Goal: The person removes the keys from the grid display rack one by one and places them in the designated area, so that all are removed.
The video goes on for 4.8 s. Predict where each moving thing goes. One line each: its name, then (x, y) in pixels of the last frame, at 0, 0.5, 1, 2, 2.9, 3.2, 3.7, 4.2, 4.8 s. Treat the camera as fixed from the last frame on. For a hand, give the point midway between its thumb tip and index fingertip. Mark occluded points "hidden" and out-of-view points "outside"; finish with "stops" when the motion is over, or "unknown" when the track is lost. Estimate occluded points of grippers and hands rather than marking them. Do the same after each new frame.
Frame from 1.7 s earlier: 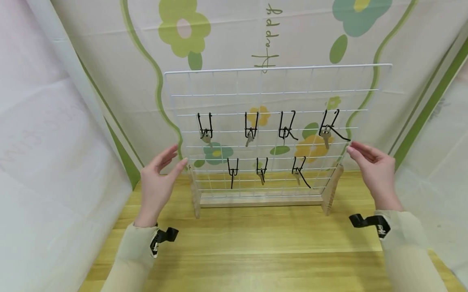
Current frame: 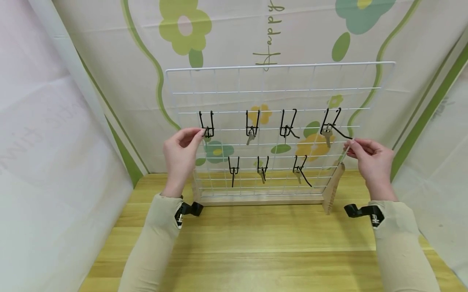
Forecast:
silver key: (204, 141) (201, 147) (194, 155) (207, 207) (209, 227) stops
left hand: (201, 130) (196, 134) (188, 145) (203, 201) (206, 220) (207, 220) (207, 222) (203, 209) (215, 168)

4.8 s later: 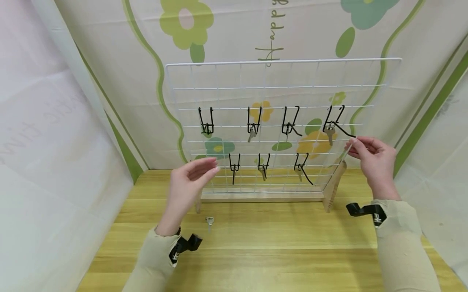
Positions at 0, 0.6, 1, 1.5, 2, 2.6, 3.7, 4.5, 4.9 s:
silver key: (252, 134) (252, 134) (252, 134) (254, 135) (252, 138) (254, 146) (231, 190) (223, 217) (227, 222)
left hand: (216, 166) (247, 136) (252, 131) (254, 130) (253, 129) (251, 135) (228, 181) (221, 209) (225, 215)

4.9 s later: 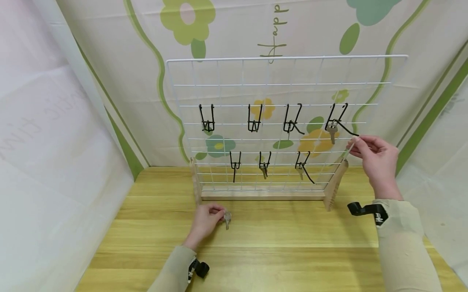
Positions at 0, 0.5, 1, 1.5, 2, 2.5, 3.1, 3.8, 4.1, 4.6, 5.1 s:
silver key: (289, 132) (289, 132) (289, 132) (289, 132) (289, 132) (289, 132) (289, 132) (289, 132) (293, 132) (293, 133) (298, 139)
left hand: (225, 213) (226, 215) (226, 215) (226, 216) (224, 200) (242, 178) (286, 141) (293, 129) (294, 127) (294, 126) (299, 130)

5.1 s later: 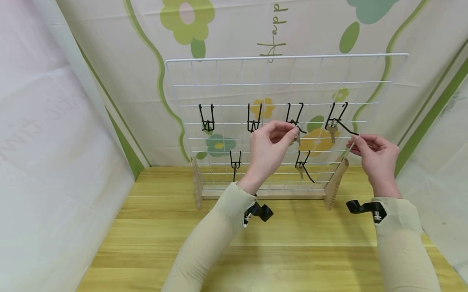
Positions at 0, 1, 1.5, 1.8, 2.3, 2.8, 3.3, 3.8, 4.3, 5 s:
silver key: (298, 138) (267, 184) (249, 201) (246, 208) (252, 220) (258, 221) (255, 217) (251, 220) stops
left hand: (299, 129) (267, 178) (249, 199) (246, 205) (254, 215) (257, 215) (257, 209) (251, 213) (249, 214) (276, 191)

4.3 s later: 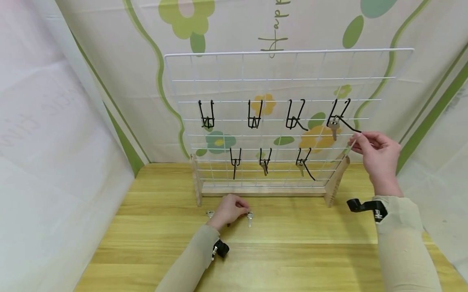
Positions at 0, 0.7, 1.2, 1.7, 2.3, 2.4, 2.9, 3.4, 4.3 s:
silver key: (334, 129) (334, 129) (334, 129) (334, 129) (338, 130) (338, 130) (337, 131) (348, 141) (354, 168)
left hand: (249, 211) (276, 189) (324, 150) (339, 124) (344, 120) (343, 119) (343, 123) (349, 130) (356, 158)

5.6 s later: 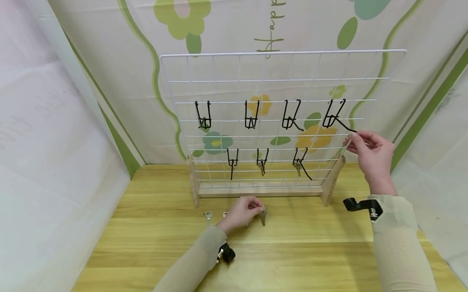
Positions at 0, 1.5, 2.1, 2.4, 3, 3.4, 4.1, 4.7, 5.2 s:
left hand: (264, 211) (254, 201) (178, 152) (180, 133) (184, 134) stops
right hand: (355, 134) (355, 134) (355, 134) (355, 134) (361, 134) (364, 144) (297, 180) (239, 180) (233, 168)

